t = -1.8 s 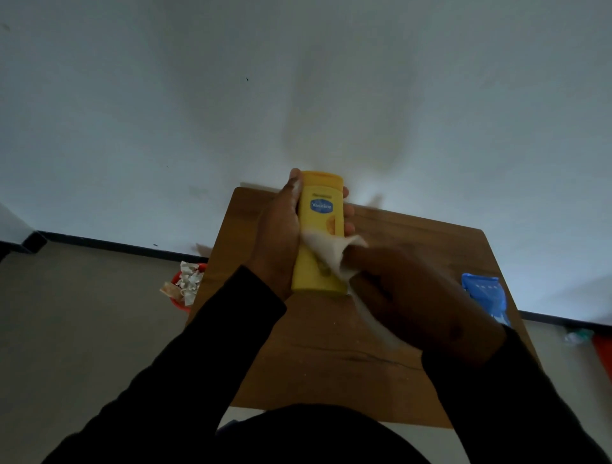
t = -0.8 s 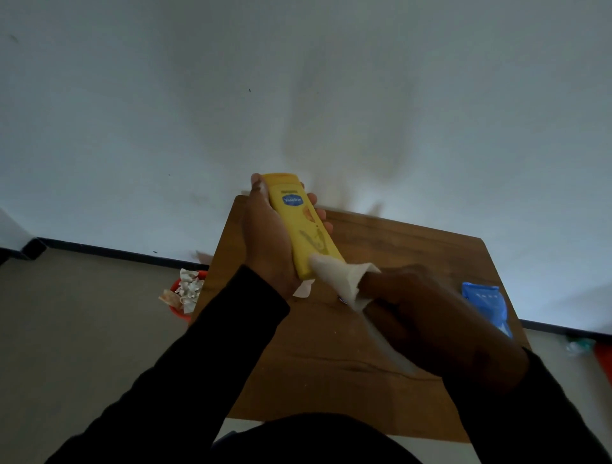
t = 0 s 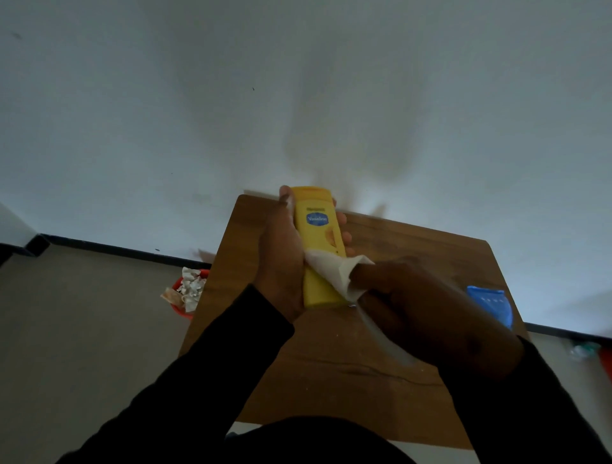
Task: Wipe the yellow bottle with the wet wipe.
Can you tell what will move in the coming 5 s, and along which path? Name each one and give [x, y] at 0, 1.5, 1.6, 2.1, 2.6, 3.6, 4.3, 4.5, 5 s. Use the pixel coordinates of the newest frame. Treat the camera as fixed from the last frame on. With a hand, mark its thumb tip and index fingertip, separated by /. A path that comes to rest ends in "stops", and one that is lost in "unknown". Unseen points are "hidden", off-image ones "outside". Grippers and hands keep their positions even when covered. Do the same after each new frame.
yellow lotion bottle: [320, 246] [307, 236] [310, 245] [293, 245] [309, 243] [307, 238] [305, 247] [307, 246] [347, 276]
white wet wipe: [338, 272] [338, 271] [338, 274] [324, 293] [374, 261] [329, 277] [346, 258] [335, 273] [383, 228]
left hand: [290, 187]/[341, 205] [296, 186]/[333, 204] [306, 198]/[339, 213] [282, 187]/[329, 216] [284, 219]/[329, 220] [286, 227]/[312, 232] [285, 216]/[322, 223] [275, 198]/[329, 209] [383, 240]/[390, 237]
right hand: [348, 288]/[328, 285] [338, 310]/[324, 284] [344, 315]/[330, 282] [325, 322]/[302, 289] [356, 290]/[352, 281] [318, 313]/[323, 282] [342, 287]/[334, 264] [342, 292]/[326, 262] [379, 251]/[361, 244]

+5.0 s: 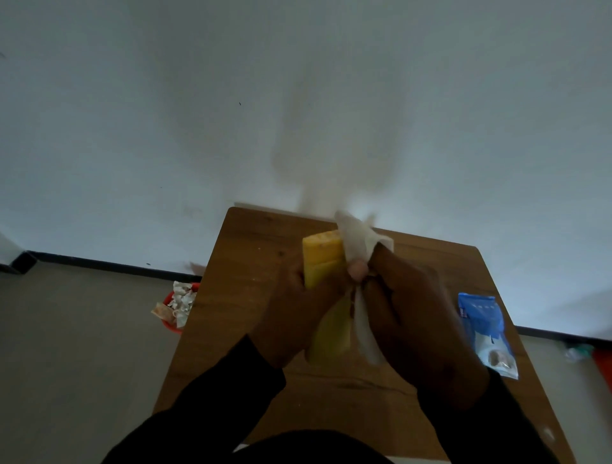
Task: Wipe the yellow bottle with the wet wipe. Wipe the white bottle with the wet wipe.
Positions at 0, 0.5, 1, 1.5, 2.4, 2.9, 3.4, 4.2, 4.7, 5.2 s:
yellow lotion bottle: [327, 296] [312, 274] [316, 277] [310, 282] [320, 267] [267, 246] [225, 279] [232, 279] stops
white wet wipe: [361, 245] [359, 284] [368, 287] [345, 284] [358, 264] [322, 305] [262, 314] [251, 296] [255, 315] [312, 308]
left hand: [361, 258]/[369, 254] [351, 274]/[349, 262] [349, 278]/[353, 257] [360, 286]/[347, 269] [342, 264]/[339, 263] [289, 239]/[268, 230] [247, 275]/[222, 266] [254, 280]/[227, 266] [225, 296]/[210, 304] [299, 299]/[288, 279]
right hand: [358, 269]/[341, 262] [356, 313]/[345, 298] [366, 326]/[359, 294] [352, 325]/[341, 289] [355, 284]/[348, 247] [323, 290]/[322, 308] [263, 314]/[262, 323] [245, 304]/[247, 284] [251, 327]/[251, 314] [308, 313]/[311, 302]

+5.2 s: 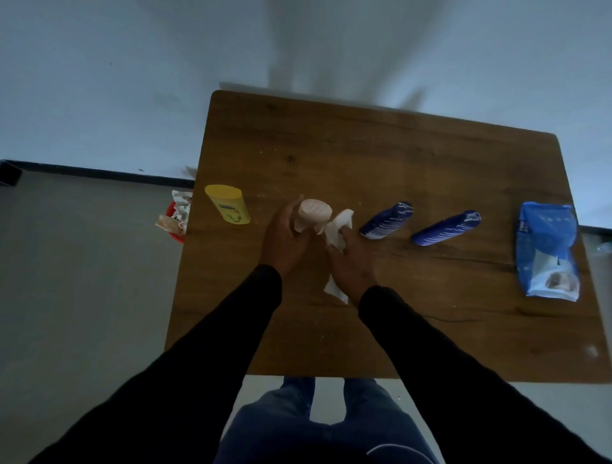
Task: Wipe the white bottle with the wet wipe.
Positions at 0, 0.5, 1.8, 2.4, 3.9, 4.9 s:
white bottle: [312, 216] [330, 209] outside outside outside outside
white wet wipe: [337, 235] [374, 210] outside outside outside outside
left hand: [318, 225]/[303, 198] [349, 193]/[335, 178] outside outside outside [607, 89]/outside
right hand: [331, 243]/[334, 226] [370, 241]/[356, 221] outside outside outside outside

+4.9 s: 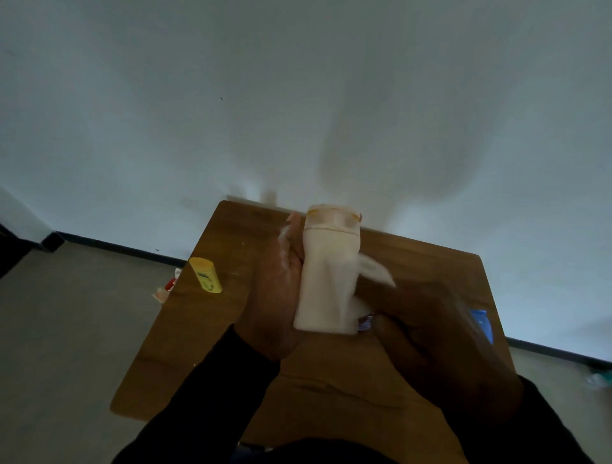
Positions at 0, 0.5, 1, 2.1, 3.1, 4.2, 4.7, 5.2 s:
white bottle: [329, 270] [301, 251] [270, 244] [239, 250] [224, 250] [213, 254] [225, 266] [212, 265]
white wet wipe: [356, 281] [315, 246] [297, 245] [191, 309] [211, 308] [231, 293] [190, 311] [199, 283]
left hand: [297, 218]/[355, 226] [269, 197]/[330, 215] [232, 186]/[300, 203] [206, 189]/[281, 214] [191, 201]/[254, 209] [184, 211]/[227, 220] [193, 215]/[239, 236] [194, 219]/[244, 226]
right hand: [361, 310]/[340, 263] [316, 272]/[305, 224] [279, 283]/[275, 226] [207, 325]/[196, 262] [213, 341]/[201, 279] [227, 339]/[217, 281] [207, 341]/[184, 279] [208, 336]/[191, 276]

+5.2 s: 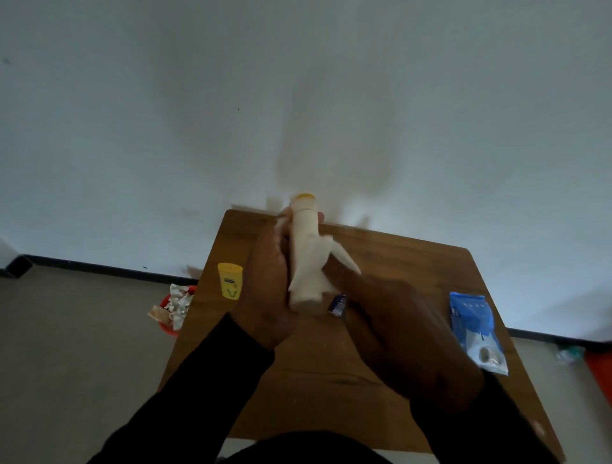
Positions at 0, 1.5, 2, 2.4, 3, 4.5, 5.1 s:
white bottle: [305, 253] [315, 252] [301, 242] [294, 239] [311, 257] [289, 244] [296, 246]
white wet wipe: [320, 262] [318, 286] [302, 281] [312, 264] [311, 253] [309, 281] [289, 284]
left hand: [292, 210]/[328, 216] [294, 196]/[331, 222] [271, 195]/[308, 210] [271, 202]/[303, 216] [298, 214]/[335, 216] [277, 206]/[314, 213] [281, 209]/[319, 216]
right hand: [337, 307]/[310, 256] [337, 304]/[306, 250] [320, 300]/[298, 245] [332, 292]/[314, 233] [324, 297]/[312, 240] [321, 313]/[306, 256] [308, 314]/[291, 262]

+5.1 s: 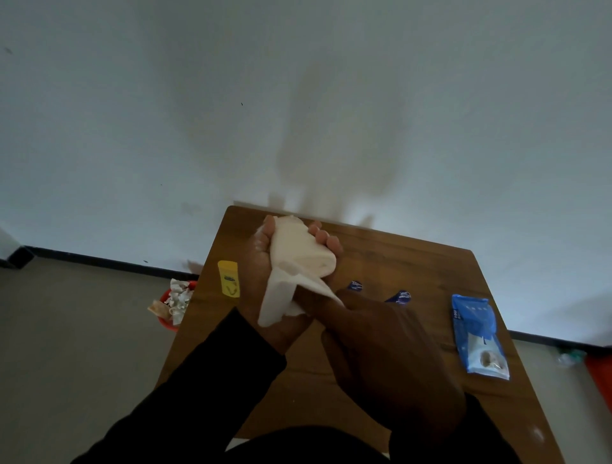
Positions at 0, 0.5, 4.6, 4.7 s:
white bottle: [298, 248] [296, 248] hidden [340, 286]
white wet wipe: [290, 290] [303, 295] hidden [330, 257]
right hand: [309, 321]/[292, 267] [321, 326]/[308, 263] unknown

